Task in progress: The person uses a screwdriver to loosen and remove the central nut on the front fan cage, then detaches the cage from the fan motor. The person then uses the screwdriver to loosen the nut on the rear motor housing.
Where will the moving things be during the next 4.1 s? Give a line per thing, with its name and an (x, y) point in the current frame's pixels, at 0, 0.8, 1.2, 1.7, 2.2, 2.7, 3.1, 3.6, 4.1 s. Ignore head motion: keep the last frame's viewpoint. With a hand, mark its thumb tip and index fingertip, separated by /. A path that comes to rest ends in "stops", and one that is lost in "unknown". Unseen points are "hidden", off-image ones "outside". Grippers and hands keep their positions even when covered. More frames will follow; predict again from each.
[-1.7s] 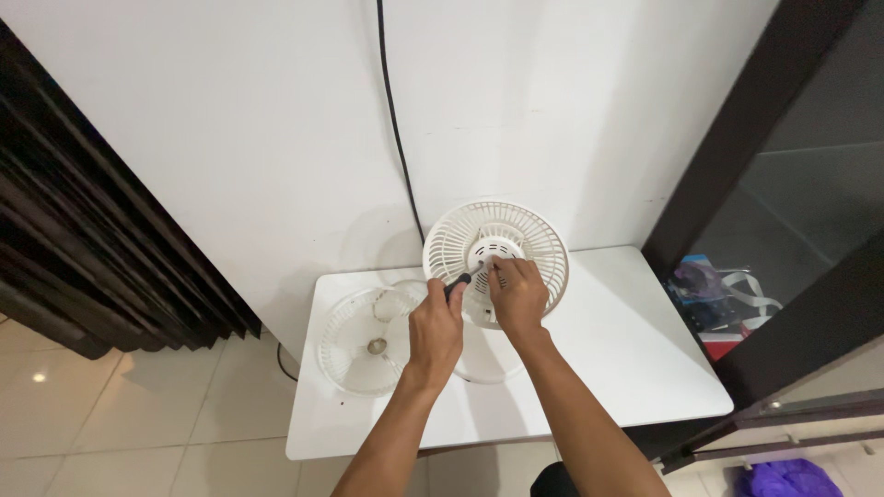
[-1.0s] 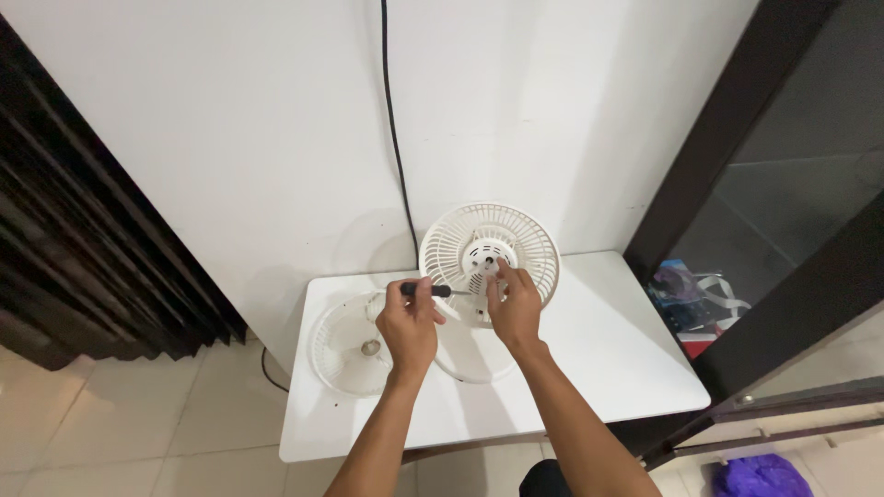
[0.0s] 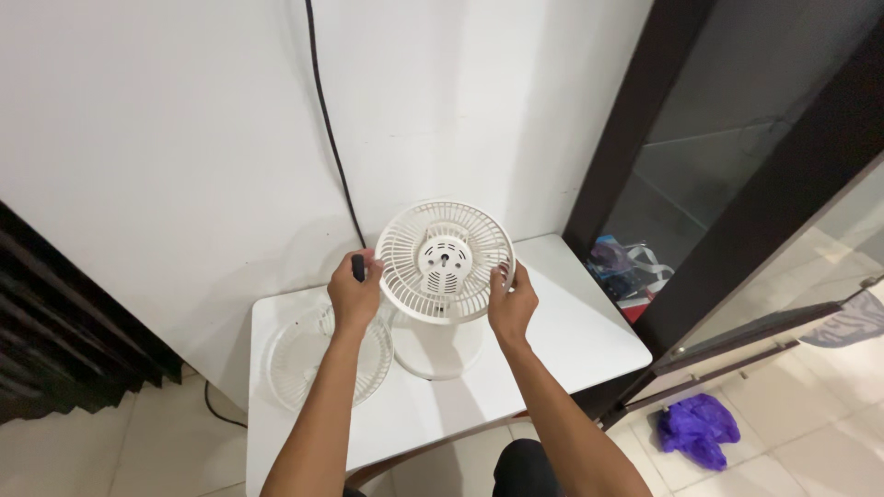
white rear fan cage: (445, 261) (448, 263) (447, 266) (447, 266) (447, 266) (446, 267) (447, 270) (451, 277) (452, 284)
black-handled screwdriver: (359, 269) (361, 269) (358, 272) (359, 272) (360, 273) (357, 277) (356, 282) (360, 291) (349, 303)
left hand: (378, 261)/(370, 253) (380, 264)/(370, 262) (378, 265)/(370, 264) (378, 264)/(370, 264) (379, 265)/(369, 264) (378, 268)/(368, 266) (377, 271)/(367, 270) (380, 279)/(371, 278) (364, 283)/(366, 288)
right hand: (496, 270)/(506, 258) (510, 269)/(509, 264) (509, 272)/(509, 267) (509, 272)/(509, 267) (511, 273)/(508, 267) (510, 275)/(508, 268) (512, 276)/(509, 269) (517, 280)/(513, 274) (519, 284)/(515, 285)

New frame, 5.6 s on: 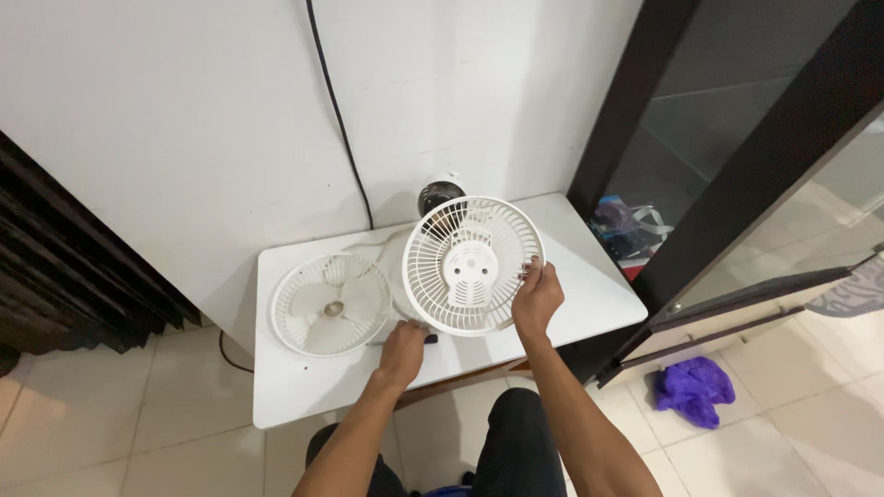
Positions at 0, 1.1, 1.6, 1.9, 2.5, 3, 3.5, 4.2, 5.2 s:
white rear fan cage: (471, 266) (467, 269) (474, 265) (472, 265) (468, 259) (468, 257) (464, 256) (449, 250) (453, 254)
black-handled screwdriver: (420, 338) (425, 312) stops
left hand: (421, 337)/(423, 332) (415, 278)/(414, 265) (415, 272)/(416, 259) (413, 270)/(414, 256) (408, 260)/(410, 248) (415, 259)/(412, 245) (421, 262)/(402, 236) (469, 268)/(466, 245) (467, 264)/(467, 259)
right hand: (536, 262)/(530, 268) (535, 264)/(525, 270) (552, 271)/(501, 269) (546, 272)/(495, 273) (545, 270)/(488, 270) (537, 270)/(489, 267) (533, 268)/(486, 263) (520, 261)/(473, 257) (523, 265)/(479, 262)

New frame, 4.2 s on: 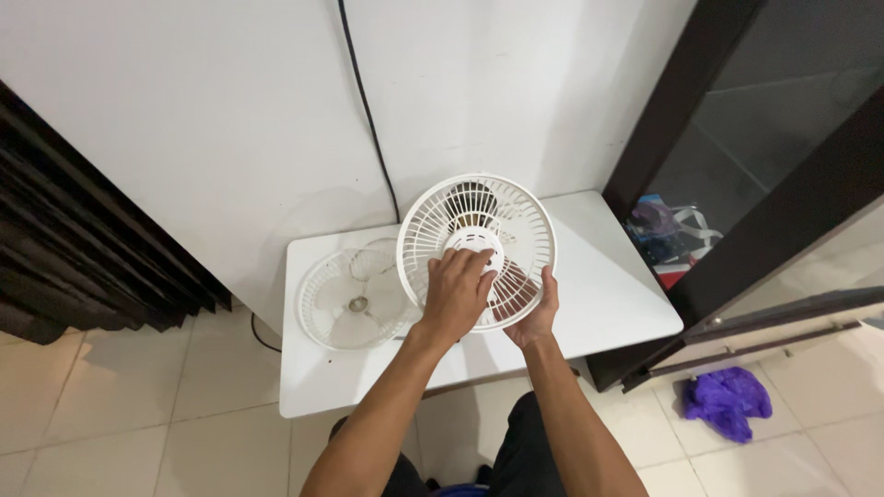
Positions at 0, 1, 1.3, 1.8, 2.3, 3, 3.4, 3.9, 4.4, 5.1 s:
white rear fan cage: (475, 253) (479, 257) (480, 259) (489, 261) (516, 263) (573, 275) (610, 269) (631, 257) (623, 262) (624, 262)
long metal screw: hidden hidden hidden (489, 264) hidden hidden hidden (535, 272) (538, 271) (543, 268)
left hand: (494, 276)/(491, 252) (492, 271)/(492, 266) (494, 272)/(493, 268) (490, 272)/(488, 261) (438, 267)/(433, 253) (451, 305)/(446, 293) (510, 289)/(506, 281) (537, 273)/(534, 272) (544, 268)/(542, 271) (533, 262)/(535, 257)
right hand: (550, 268)/(500, 261) (553, 272)/(507, 266) (556, 273)/(507, 267) (565, 279)/(515, 271) (591, 287)/(539, 272) (647, 306)/(595, 285) (686, 299)/(636, 277) (702, 288)/(658, 268) (689, 291)/(641, 273) (693, 292)/(645, 273)

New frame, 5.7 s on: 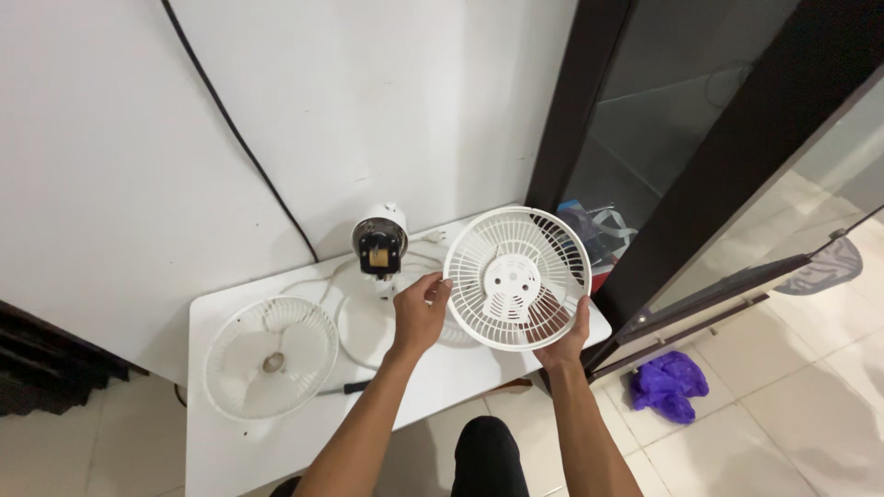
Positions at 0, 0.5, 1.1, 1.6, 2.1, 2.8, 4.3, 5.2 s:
white rear fan cage: (515, 279) (488, 289) (471, 294) (470, 297) (472, 296) (474, 302) (488, 292) (487, 294)
left hand: (449, 283)/(444, 274) (420, 299)/(422, 288) (400, 307)/(404, 293) (398, 310)/(401, 295) (399, 308)/(403, 294) (401, 310)/(404, 295) (463, 315)/(459, 301) (459, 311)/(464, 301)
right hand: (588, 299)/(536, 286) (579, 313)/(518, 293) (526, 315)/(483, 293) (520, 307)/(478, 291) (520, 301)/(474, 289) (514, 304)/(479, 292) (515, 298)/(486, 285) (514, 294)/(486, 283)

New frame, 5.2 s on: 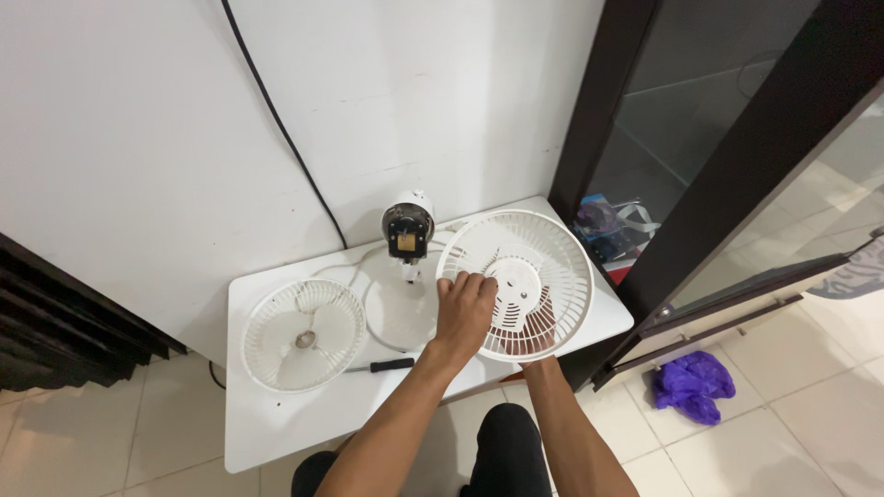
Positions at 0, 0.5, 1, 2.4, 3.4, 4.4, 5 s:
white rear fan cage: (514, 284) (523, 286) (568, 292) (587, 299) (566, 306) (489, 346) (403, 360)
long metal screw: (495, 282) (496, 284) (462, 275) (479, 270) stops
left hand: (488, 296)/(493, 287) (496, 291)/(495, 285) (467, 278)/(459, 274) (478, 276)/(480, 276) (469, 286)/(477, 269) (427, 336)/(433, 327) (339, 355)/(337, 339)
right hand: (541, 285)/(514, 273) (553, 293)/(521, 278) (600, 296)/(565, 276) (615, 307)/(579, 292) (601, 315)/(561, 299) (524, 344)/(498, 334) (487, 342)/(465, 330)

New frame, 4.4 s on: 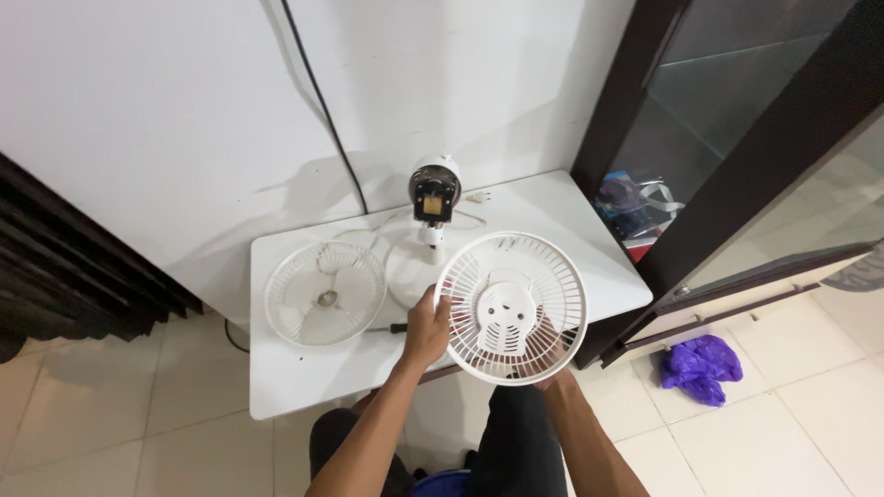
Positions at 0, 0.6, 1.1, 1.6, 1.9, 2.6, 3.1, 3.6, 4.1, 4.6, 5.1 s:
white rear fan cage: (508, 308) (425, 316) (357, 301) (326, 285) stops
black-handled screwdriver: (395, 329) (395, 329) (395, 329) (395, 329) (395, 329) (395, 329) (395, 329) (395, 329) (395, 329) (422, 320) (414, 305)
left hand: (448, 296)/(453, 288) (363, 309)/(360, 295) (287, 307)/(290, 296) (263, 299)/(269, 289) (259, 295)/(266, 283) (270, 295)/(255, 288) (281, 296)/(262, 282) (419, 329)/(418, 316) (414, 340)/(420, 315) (419, 339)/(426, 313) (416, 306)/(405, 291)
right hand: (540, 310)/(515, 301) (506, 303)/(483, 294) (432, 283)/(416, 281) (390, 275)/(383, 263) (386, 272)/(379, 264) (383, 268)/(392, 261) (419, 279)/(421, 277) (461, 314)/(462, 308) (465, 320)/(466, 315) (467, 318)/(467, 313) (443, 312)/(434, 307)

